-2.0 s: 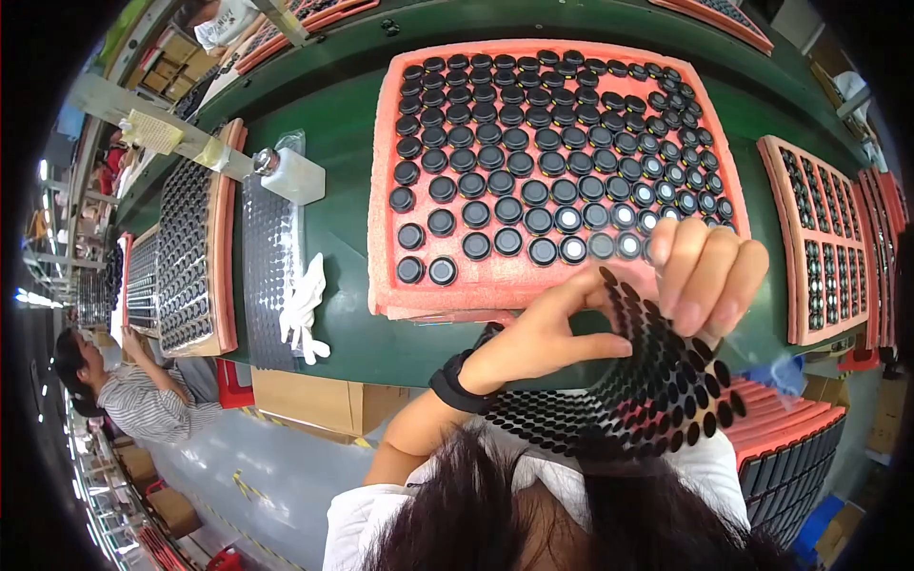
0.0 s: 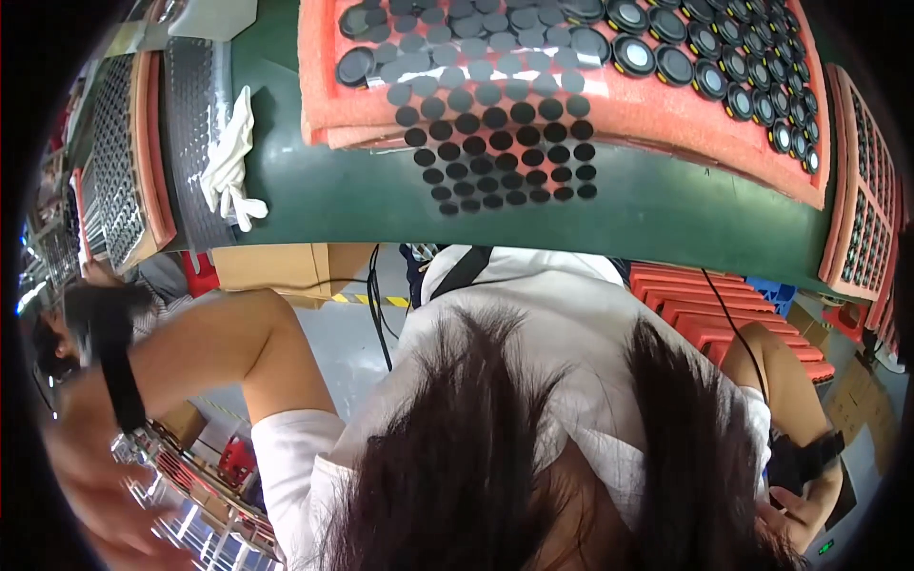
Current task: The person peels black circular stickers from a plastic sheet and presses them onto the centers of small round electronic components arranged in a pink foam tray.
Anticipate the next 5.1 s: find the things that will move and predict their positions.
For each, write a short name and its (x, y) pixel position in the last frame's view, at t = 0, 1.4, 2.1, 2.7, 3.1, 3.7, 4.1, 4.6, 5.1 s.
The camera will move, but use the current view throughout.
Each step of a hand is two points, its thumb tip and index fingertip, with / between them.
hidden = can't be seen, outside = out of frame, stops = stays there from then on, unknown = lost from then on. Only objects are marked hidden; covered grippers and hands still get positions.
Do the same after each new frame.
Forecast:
clear sheet of black round stickers: (493, 93) (493, 93) (459, 14) (525, 97) (548, 179) (579, 205) (594, 204) (597, 207) (612, 202)
black round sticker: hidden hidden hidden hidden hidden hidden hidden (602, 100) (687, 68)
left hand: outside (264, 79)/(266, 76) unknown
right hand: (763, 560)/(748, 536) (797, 361)/(782, 297) (774, 161)/(747, 69) (633, 10)/outside (659, 83)/(667, 49) (626, 124)/(630, 96) (622, 115)/(628, 89) (631, 109)/(636, 90) (689, 79)/(696, 63)

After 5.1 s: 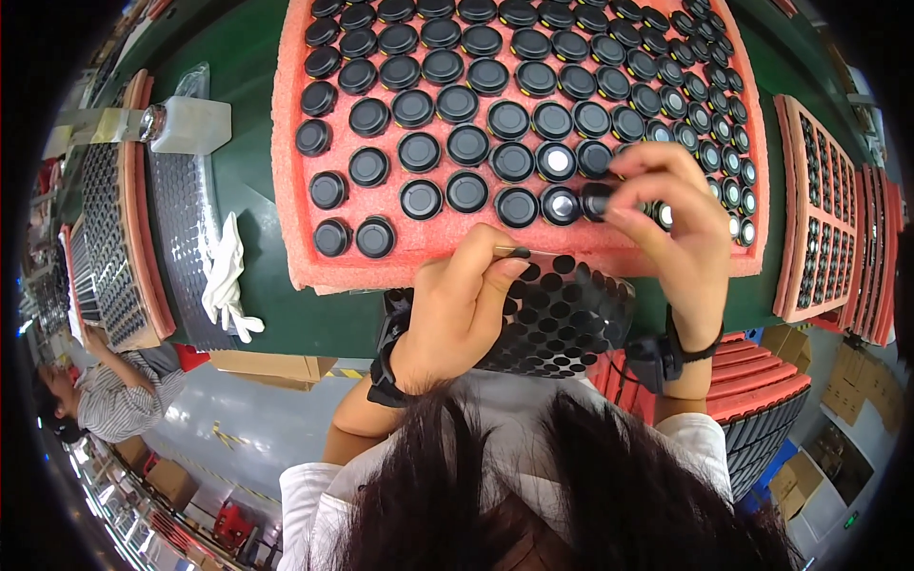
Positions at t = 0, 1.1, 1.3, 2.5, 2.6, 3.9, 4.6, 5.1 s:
clear sheet of black round stickers: (554, 314) (555, 322) (554, 322) (548, 316) (549, 315) (531, 331) (530, 327) (536, 323)
black round sticker: (607, 211) (563, 211) (562, 212) (556, 207) (555, 207) (565, 204) stops
black round sticker: (520, 253) (531, 262) (530, 261) (522, 254) (521, 253) (498, 244) stops
left hand: (514, 256)/(513, 254) (524, 267)/(524, 260) (523, 265)/(523, 258) (516, 261)/(514, 256) (515, 259)/(513, 254) (488, 246)/(490, 257) stops
right hand: (608, 221)/(615, 206) (581, 216)/(589, 202) (580, 217)/(587, 202) (577, 203)/(575, 147) (576, 202)/(573, 144) (533, 270)/(543, 246) (551, 269)/(561, 259) (557, 298)/(574, 234)

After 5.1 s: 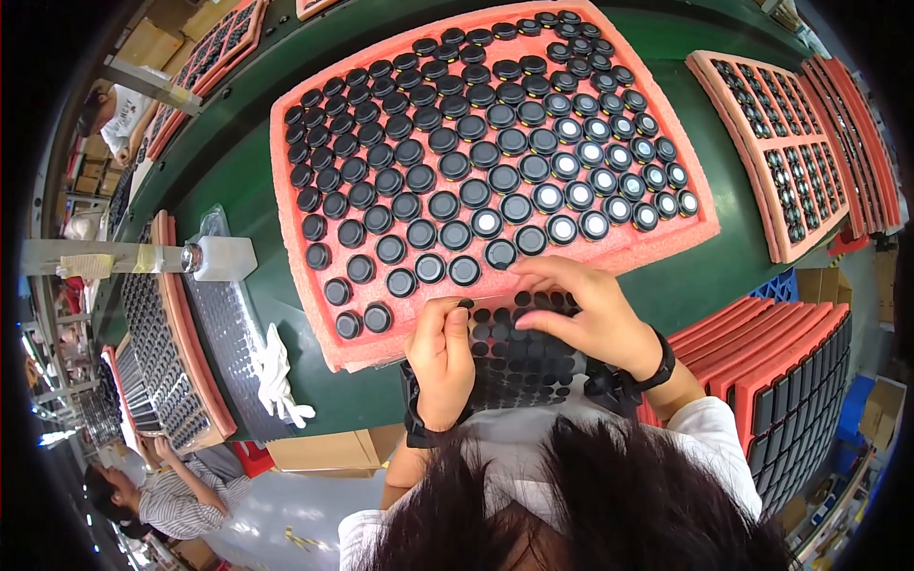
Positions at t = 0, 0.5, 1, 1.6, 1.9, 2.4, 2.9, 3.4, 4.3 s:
black round sticker: hidden (502, 276) (527, 205) (552, 133) (550, 142) (549, 152) (521, 185) (492, 221) (491, 226)
black round sticker: hidden hidden (544, 302) (550, 200) (550, 203) (550, 203) hidden hidden hidden
black round sticker: (466, 303) (464, 303) (465, 303) (468, 314) (469, 316) (468, 314) (475, 311) (481, 311) (482, 311)
left hand: (458, 305)/(466, 308) (457, 306)/(467, 311) (457, 307)/(465, 309) (459, 317)/(467, 318) (458, 317)/(466, 318) (460, 317)/(466, 315) (467, 314)/(471, 311) (474, 315)/(475, 312) (476, 317)/(478, 312)
right hand: (524, 327)/(516, 273) (522, 301)/(519, 279) (552, 298)/(557, 257) (562, 201)/(559, 135) (562, 205)/(558, 143) (561, 207)/(555, 152) (513, 215)/(515, 200) (504, 224)/(510, 211) (506, 228)/(510, 213)

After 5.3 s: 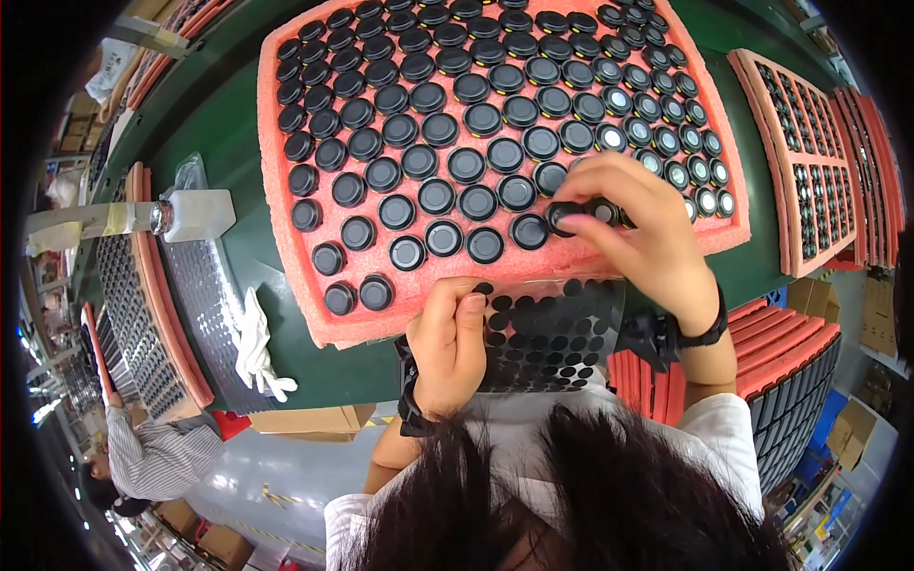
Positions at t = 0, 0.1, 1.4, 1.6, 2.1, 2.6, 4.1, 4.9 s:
clear sheet of black round stickers: (546, 337) (548, 336) (531, 348) (532, 351) (537, 342) (545, 347) (559, 345) (555, 335)
black round sticker: (483, 288) (484, 289) (483, 294) (480, 298) hidden hidden (599, 217) (599, 215)
left hand: (473, 292)/(478, 287) (474, 293)/(479, 287) (478, 298)/(491, 293) (473, 295)/(488, 292) (471, 284)/(488, 286) (477, 292)/(490, 294) (468, 291)/(493, 301) (473, 289)/(493, 287)
right hand: (570, 231)/(570, 193) (558, 212)/(550, 182) (504, 293)/(499, 275) (499, 297)/(501, 282) (528, 308)/(532, 284) (497, 300)/(496, 281) (613, 230)/(623, 218) (620, 208)/(632, 177)

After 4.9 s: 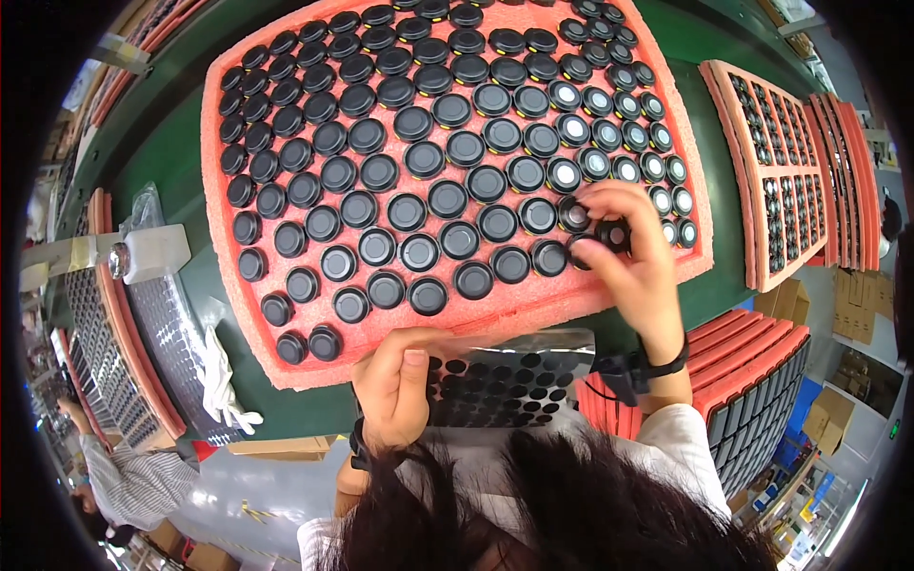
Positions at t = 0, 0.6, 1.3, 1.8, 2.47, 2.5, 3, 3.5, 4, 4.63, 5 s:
clear sheet of black round stickers: (503, 383) (490, 392) (457, 418) (466, 407) (479, 400) (478, 398) (483, 387) (487, 384) stops
small round black component: (458, 240) (459, 242) (437, 369) (442, 348) (454, 342) (453, 341) (455, 338) (454, 337) (456, 343) stops
black round sticker: (458, 238) (459, 241) hidden hidden (460, 341) (459, 339) (460, 336) (459, 335) (460, 341) stops
left hand: (418, 342)/(441, 333) (436, 362)/(453, 340) (454, 373)/(460, 336) (461, 366)/(448, 303) (463, 357)/(449, 303) (463, 357)/(449, 303) (466, 357)/(450, 303) (464, 356)/(449, 300) (478, 363)/(456, 311) (471, 359)/(454, 307) (470, 360)/(455, 306)
right hand: (573, 248)/(587, 216) (481, 250)/(472, 219) (476, 367)/(429, 354) (485, 359)/(434, 345) (489, 333)/(475, 326) (490, 332)/(475, 326) (492, 331)/(476, 322) (487, 325)/(471, 316) (483, 323)/(476, 317) (487, 324)/(481, 318) (487, 333)/(482, 323)

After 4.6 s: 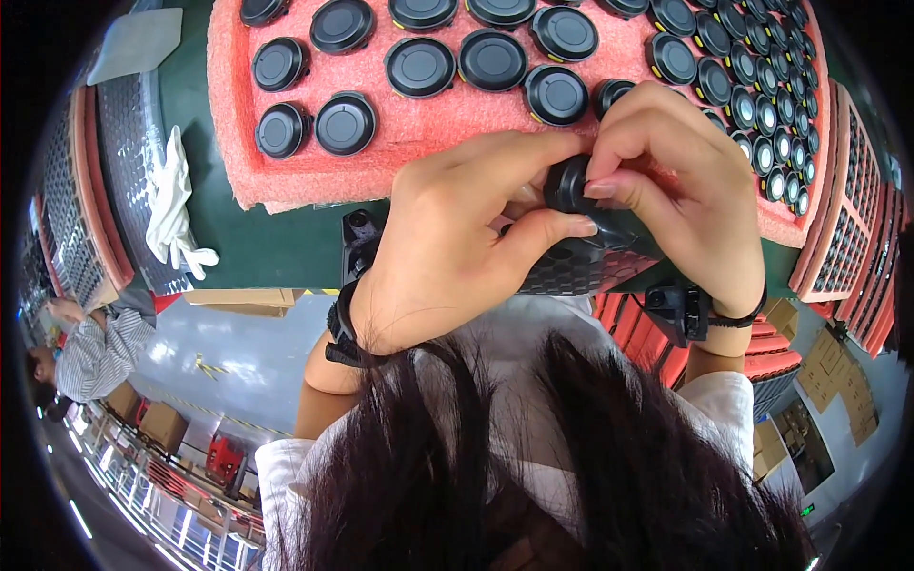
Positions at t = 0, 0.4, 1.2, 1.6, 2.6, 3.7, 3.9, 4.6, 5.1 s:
clear sheet of black round stickers: (586, 264) (583, 266) (574, 271) (569, 272) (563, 268) (564, 270) (562, 268) (570, 265) (573, 268)
small round black component: (573, 186) (573, 190) (567, 182) (566, 184) (560, 184) (611, 53) stops
black round sticker: (581, 186) (582, 188) (581, 185) (576, 187) (564, 188) (611, 53) stops
left hand: (556, 221)/(565, 139) (556, 221)/(569, 136) (541, 212)/(554, 131) (531, 213)/(548, 133) (532, 215)/(552, 138) (545, 205)/(552, 106) (547, 201)/(562, 116) (554, 201)/(567, 128) (557, 204)/(568, 132)
right hand: (603, 179)/(609, 166) (604, 190)/(614, 171) (624, 188)/(632, 175) (606, 192)/(619, 184) (605, 178)/(614, 95) (635, 67)/(632, 30) (621, 74)/(621, 34) (625, 84)/(621, 34) (811, 130)/(835, 89)

